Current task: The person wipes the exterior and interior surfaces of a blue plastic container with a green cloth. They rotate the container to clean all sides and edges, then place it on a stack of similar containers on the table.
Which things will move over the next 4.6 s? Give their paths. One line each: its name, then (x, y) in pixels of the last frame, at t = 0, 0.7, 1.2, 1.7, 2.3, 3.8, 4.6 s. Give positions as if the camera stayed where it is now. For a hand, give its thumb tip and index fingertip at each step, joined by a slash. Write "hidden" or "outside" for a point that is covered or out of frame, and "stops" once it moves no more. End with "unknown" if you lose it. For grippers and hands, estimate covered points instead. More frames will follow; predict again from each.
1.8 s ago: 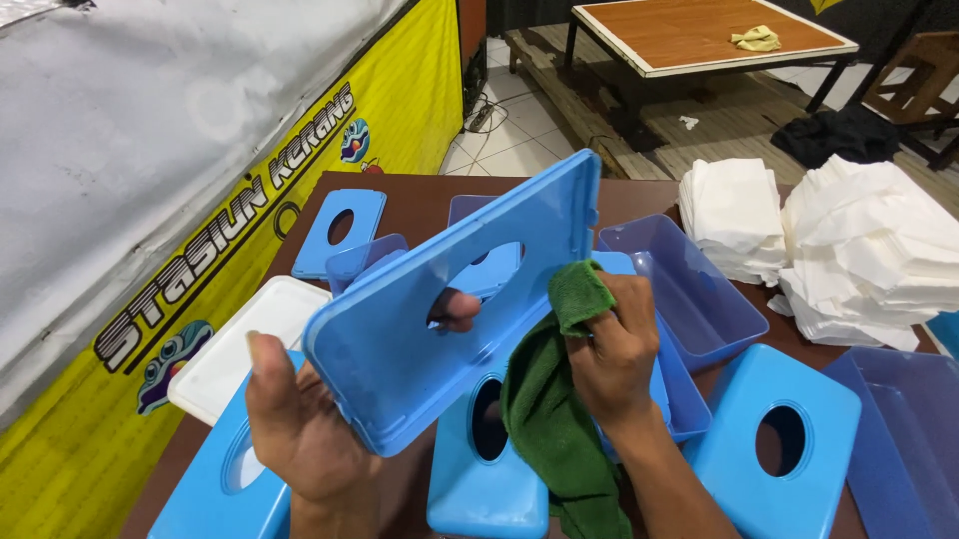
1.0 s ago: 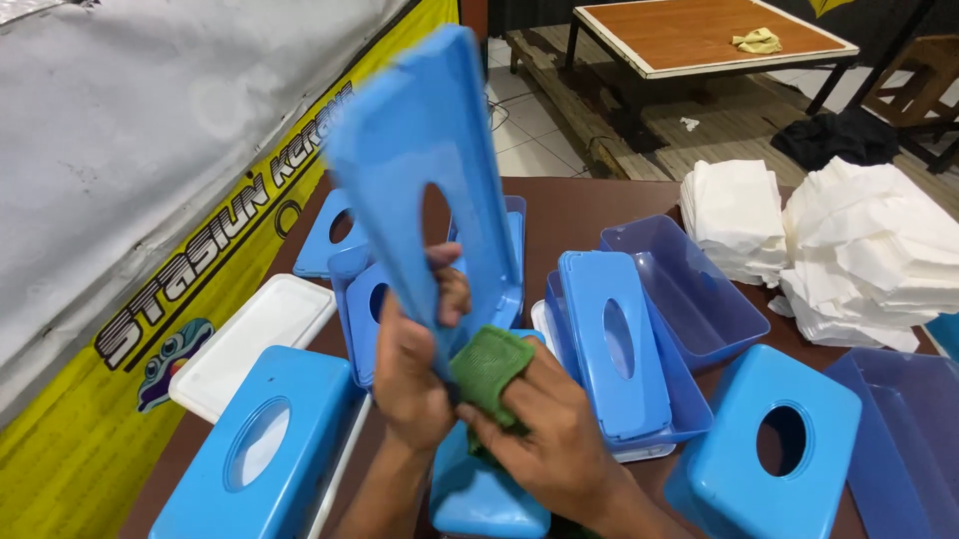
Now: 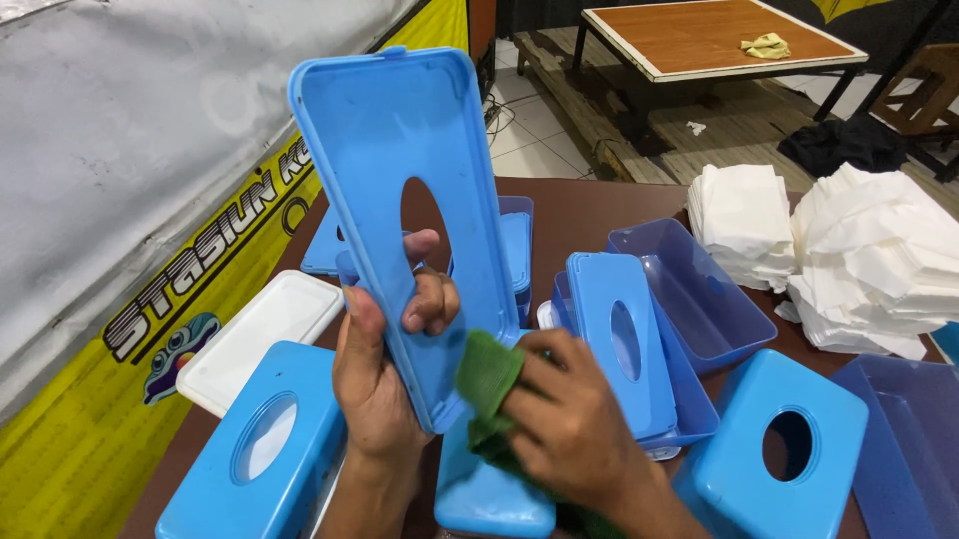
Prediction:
blue plastic lid with oval slot: (411, 232) (428, 246) (460, 253) (480, 248) (495, 249) (440, 248) (420, 240)
green cloth: (491, 397) (538, 404) (523, 396) (530, 403) (537, 407) (509, 411) (561, 403)
left hand: (359, 293)/(433, 245) (402, 304)/(449, 249) (455, 316)/(475, 254) (485, 330)/(478, 266) (499, 332)/(491, 271) (404, 276)/(456, 241) (368, 276)/(436, 236)
right hand: (506, 413)/(506, 409) (536, 378)/(519, 344) (515, 413)/(504, 404) (507, 411)/(503, 385) (513, 414)/(515, 409) (515, 397)/(523, 392) (577, 346)/(553, 314)

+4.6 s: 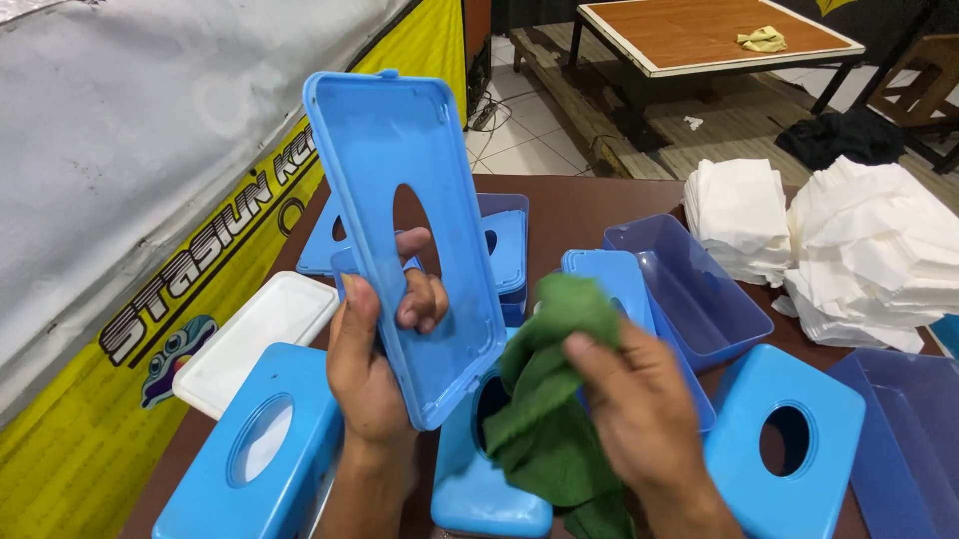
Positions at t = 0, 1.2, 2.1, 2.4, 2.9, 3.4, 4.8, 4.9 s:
blue plastic lid with oval slot: (408, 243) (408, 236) (451, 237) (473, 239) (468, 248) (445, 240) (405, 238) (408, 235)
green cloth: (554, 404) (496, 405) (485, 395) (490, 406) (505, 413) (516, 412) (504, 414) (516, 416)
left hand: (354, 280)/(424, 238) (361, 334)/(436, 258) (393, 365)/(475, 294) (401, 361)/(481, 313) (390, 371)/(474, 322) (376, 353)/(461, 286) (333, 338)/(436, 265) (340, 336)/(440, 263)
right hand: (570, 346)/(546, 315) (511, 393)/(482, 365) (497, 418)/(459, 391) (515, 394)/(481, 358) (529, 379)/(494, 345) (478, 445)/(439, 429) (526, 396)/(482, 363) (512, 374)/(493, 361)

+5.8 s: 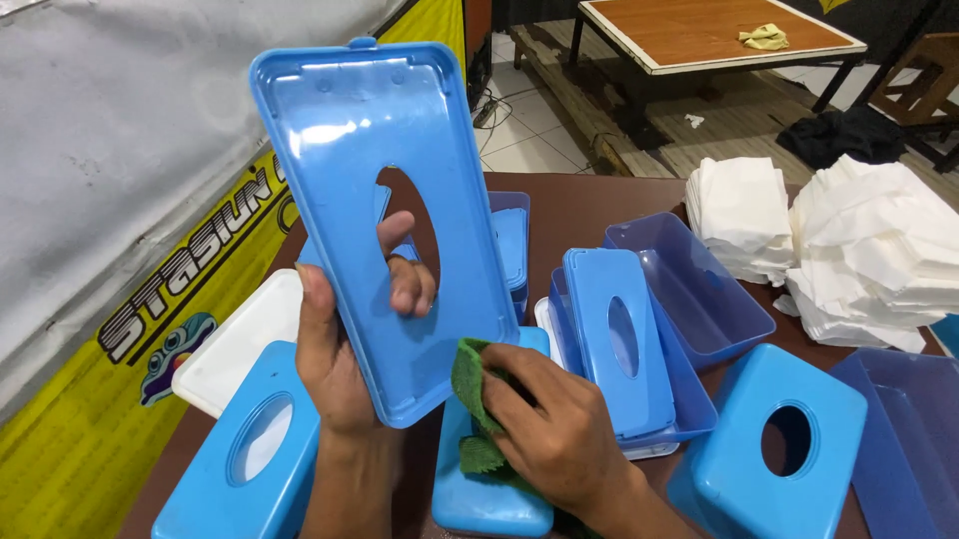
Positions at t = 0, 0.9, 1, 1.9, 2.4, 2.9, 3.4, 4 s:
blue plastic lid with oval slot: (393, 232) (489, 256) (491, 261) (476, 261) (474, 257) (471, 267) (444, 273) (453, 275)
green cloth: (479, 404) (549, 404) (516, 404) (489, 411) (481, 412) (491, 420) (487, 397) (519, 419)
left hand: (307, 274)/(410, 222) (375, 360)/(446, 227) (379, 363)/(457, 233) (352, 357)/(441, 229) (342, 349)/(454, 233) (368, 341)/(453, 234) (369, 311)/(410, 229) (435, 351)/(429, 246)
right hand: (485, 385)/(485, 382) (547, 371)/(532, 329) (512, 400)/(491, 360) (503, 404)/(470, 372) (466, 421)/(464, 446) (487, 429)/(467, 427) (495, 418)/(497, 423) (534, 402)/(504, 402)

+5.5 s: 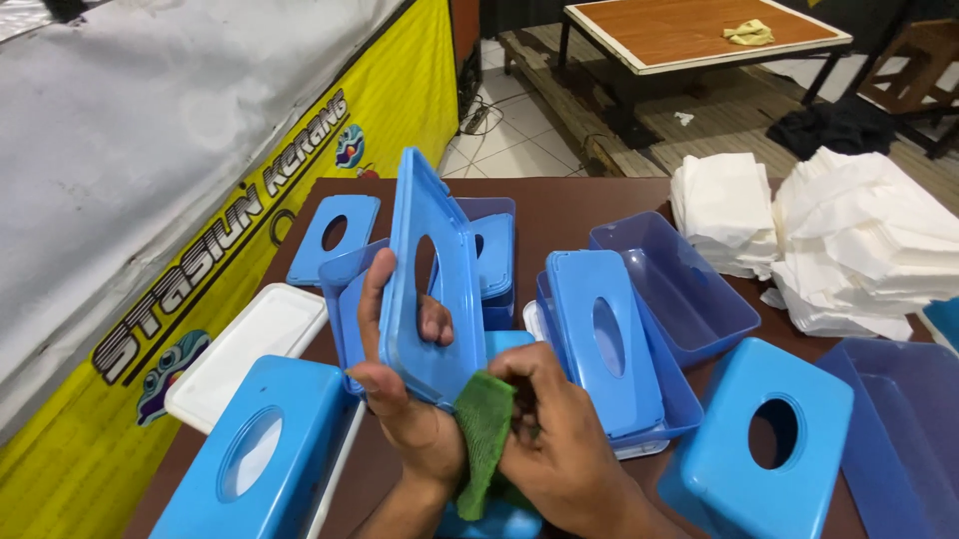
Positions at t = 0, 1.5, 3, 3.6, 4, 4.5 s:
blue plastic lid with oval slot: (429, 284) (423, 290) (418, 295) (418, 298) (423, 309) (458, 288)
green cloth: (482, 434) (469, 451) (486, 425) (468, 410) (525, 415) (527, 408)
left hand: (359, 373)/(389, 261) (305, 326)/(375, 246) (227, 362)/(368, 245) (233, 369)/(373, 246) (222, 363)/(382, 251) (337, 407)/(417, 252)
right hand: (494, 422)/(491, 386) (472, 432)/(464, 419) (488, 371)/(466, 356) (464, 414)/(445, 390) (535, 318)/(510, 303) (547, 335)/(508, 313)

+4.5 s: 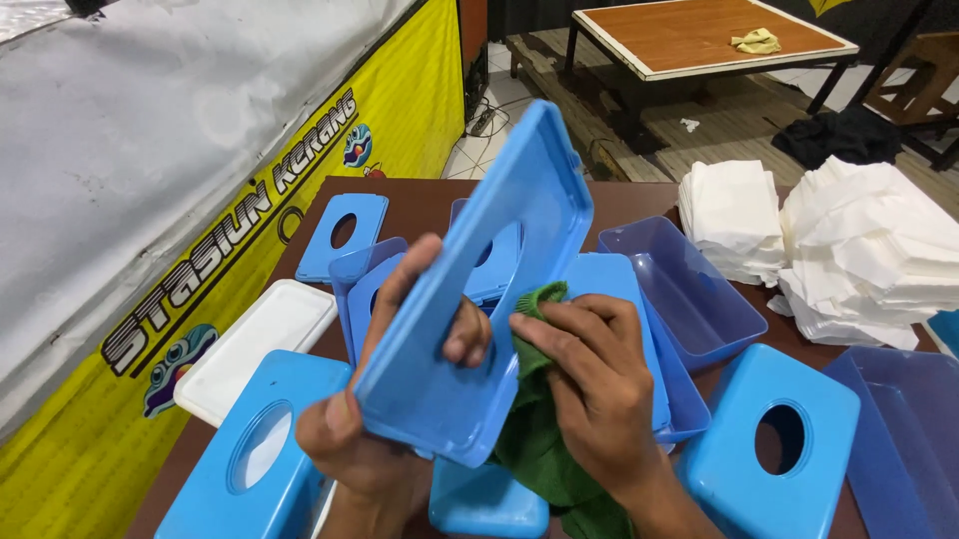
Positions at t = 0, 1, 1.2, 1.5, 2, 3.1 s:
blue plastic lid with oval slot: (479, 292) (555, 307) (539, 314) (541, 330) (531, 327) (528, 333)
green cloth: (539, 412) (532, 382) (540, 359) (588, 374) (565, 373) (584, 380)
left hand: (363, 407)/(438, 256) (430, 335)/(526, 281) (414, 333)/(500, 310) (426, 349)/(543, 285) (402, 343)/(505, 297) (403, 347)/(529, 288)
right hand: (560, 340)/(522, 317) (509, 413)/(480, 357) (511, 387)/(504, 319) (590, 311)/(616, 244) (524, 364)/(557, 282) (577, 329)/(600, 274)

